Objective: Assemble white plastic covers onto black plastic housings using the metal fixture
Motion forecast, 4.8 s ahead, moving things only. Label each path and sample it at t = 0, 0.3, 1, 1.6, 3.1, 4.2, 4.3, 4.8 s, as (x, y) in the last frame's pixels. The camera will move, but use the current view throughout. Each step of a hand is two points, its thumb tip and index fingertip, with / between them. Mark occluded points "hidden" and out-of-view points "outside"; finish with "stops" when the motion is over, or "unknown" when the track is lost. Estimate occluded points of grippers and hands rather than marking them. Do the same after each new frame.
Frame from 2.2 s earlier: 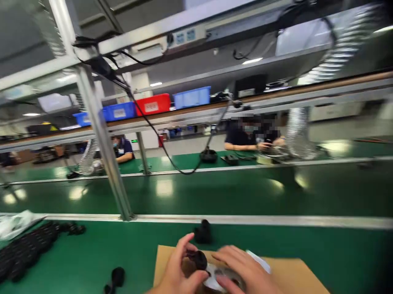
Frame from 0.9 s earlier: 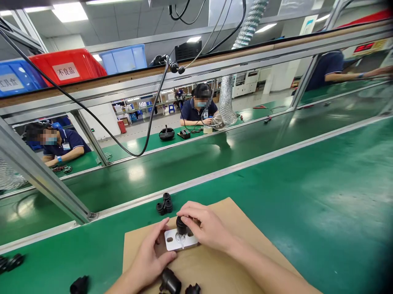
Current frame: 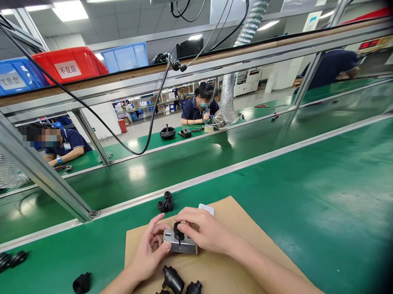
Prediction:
small square metal plate: (206, 210) (206, 210) (200, 212) (196, 213) (177, 235) (179, 237) stops
left hand: (193, 238)/(187, 214) (193, 236)/(188, 214) (193, 240)/(191, 218) (192, 244)/(196, 225) (195, 245)/(194, 219) (193, 245)/(190, 217) (195, 245)/(191, 217) (197, 246)/(188, 212)
right hand: (204, 223)/(198, 225) (206, 235)/(197, 223) (212, 223)/(203, 205) (224, 218)/(214, 202) (212, 235)/(196, 232) (210, 255)/(191, 223) (210, 260)/(191, 222) (212, 259)/(195, 222)

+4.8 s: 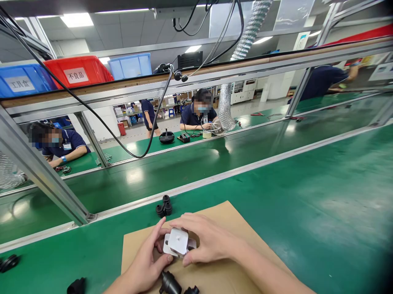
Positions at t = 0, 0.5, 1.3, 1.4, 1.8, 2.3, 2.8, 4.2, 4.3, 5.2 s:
slotted metal fixture base: (178, 247) (179, 246) (177, 249) (176, 249) (177, 250) (180, 267) (172, 248) (168, 245) (170, 246) (176, 270)
small square metal plate: (178, 241) (178, 242) (179, 243) (178, 244) (181, 246) (182, 261) (173, 244) (168, 239) (168, 241) (172, 253)
left hand: (195, 250)/(187, 216) (195, 251)/(187, 217) (196, 253)/(189, 218) (196, 253)/(189, 217) (196, 256)/(189, 217) (195, 270)/(191, 222) (198, 252)/(188, 217) (194, 248)/(184, 213) (193, 248)/(184, 215) (202, 277)/(189, 217)
right hand: (210, 263)/(193, 226) (208, 256)/(189, 226) (205, 262)/(189, 232) (204, 264)/(190, 230) (204, 271)/(189, 233) (216, 292)/(188, 242) (198, 260)/(185, 231) (191, 251)/(187, 233) (197, 258)/(188, 230) (205, 269)/(187, 241)

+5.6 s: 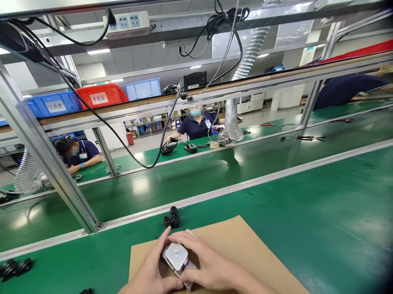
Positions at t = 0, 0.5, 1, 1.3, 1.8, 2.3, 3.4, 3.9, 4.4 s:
slotted metal fixture base: (183, 271) (172, 256) (181, 276) (185, 288) (184, 282) (178, 258) (180, 259) (186, 254) (184, 251)
small square metal plate: (176, 256) (174, 248) (180, 266) (180, 270) (178, 266) (175, 248) (209, 233) hidden hidden
left hand: (207, 282)/(193, 225) (200, 263)/(192, 229) outside/(193, 224) outside/(190, 224) (213, 291)/(191, 226) (205, 264)/(188, 223) unknown
right hand: (211, 279)/(190, 239) (207, 265)/(197, 246) (215, 283)/(196, 257) (215, 292)/(190, 256) (218, 282)/(194, 259) (206, 262)/(195, 227) (215, 264)/(209, 255) (209, 233)/(204, 227) (207, 216)/(202, 219)

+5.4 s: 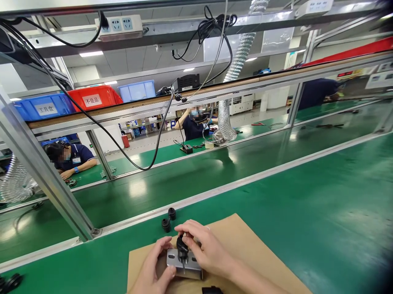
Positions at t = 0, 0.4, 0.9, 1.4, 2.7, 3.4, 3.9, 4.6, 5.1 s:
small square metal plate: hidden (205, 230) (203, 233) (201, 236) (183, 255) stops
black plastic housing: (182, 246) (183, 251) (181, 251) (180, 254) hidden hidden hidden hidden hidden
left hand: (196, 263)/(193, 236) (196, 261)/(193, 236) (195, 256)/(193, 235) (194, 259)/(196, 237) (197, 261)/(202, 240) (200, 264)/(195, 231) (201, 266)/(196, 232) (200, 269)/(196, 234) (200, 271)/(196, 234)
right hand: (209, 234)/(199, 230) (209, 238)/(198, 232) (212, 256)/(200, 243) (237, 243)/(222, 227) (219, 260)/(198, 243) (215, 274)/(198, 235) (216, 280)/(198, 234) (216, 280)/(197, 238) (213, 275)/(196, 234)

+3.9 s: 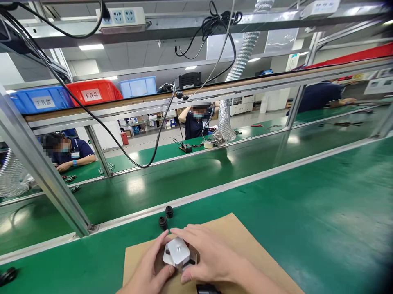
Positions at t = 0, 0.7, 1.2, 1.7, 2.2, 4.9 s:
small square metal plate: (178, 250) (178, 252) (179, 252) (179, 256) (176, 253) (180, 265)
left hand: (196, 262)/(192, 229) (196, 265)/(192, 231) (196, 267)/(192, 231) (194, 270)/(190, 226) (195, 265)/(188, 226) (197, 267)/(189, 224)
right hand: (210, 276)/(195, 231) (210, 276)/(194, 235) (208, 271)/(192, 231) (215, 283)/(192, 236) (200, 276)/(191, 239) (209, 284)/(185, 266)

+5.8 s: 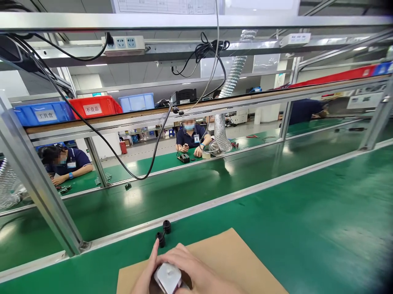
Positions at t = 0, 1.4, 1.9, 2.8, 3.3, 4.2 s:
slotted metal fixture base: hidden hidden (167, 293) (173, 286) (169, 281) (176, 288)
small square metal plate: (168, 277) outside (165, 282) (195, 246) (197, 247) (201, 253)
black plastic housing: hidden hidden hidden (161, 286) outside hidden
black plastic housing: (167, 226) (167, 226) (167, 226) (167, 226) (167, 226) (175, 228)
left hand: (193, 287)/(182, 238) outside/(191, 242) outside/(179, 238) (183, 283)/(181, 260) outside outside/(192, 260)
right hand: outside/(182, 265) outside/(186, 291) (209, 292)/(184, 274) (222, 247)/(215, 231) (217, 245)/(211, 233) (204, 219)/(201, 222)

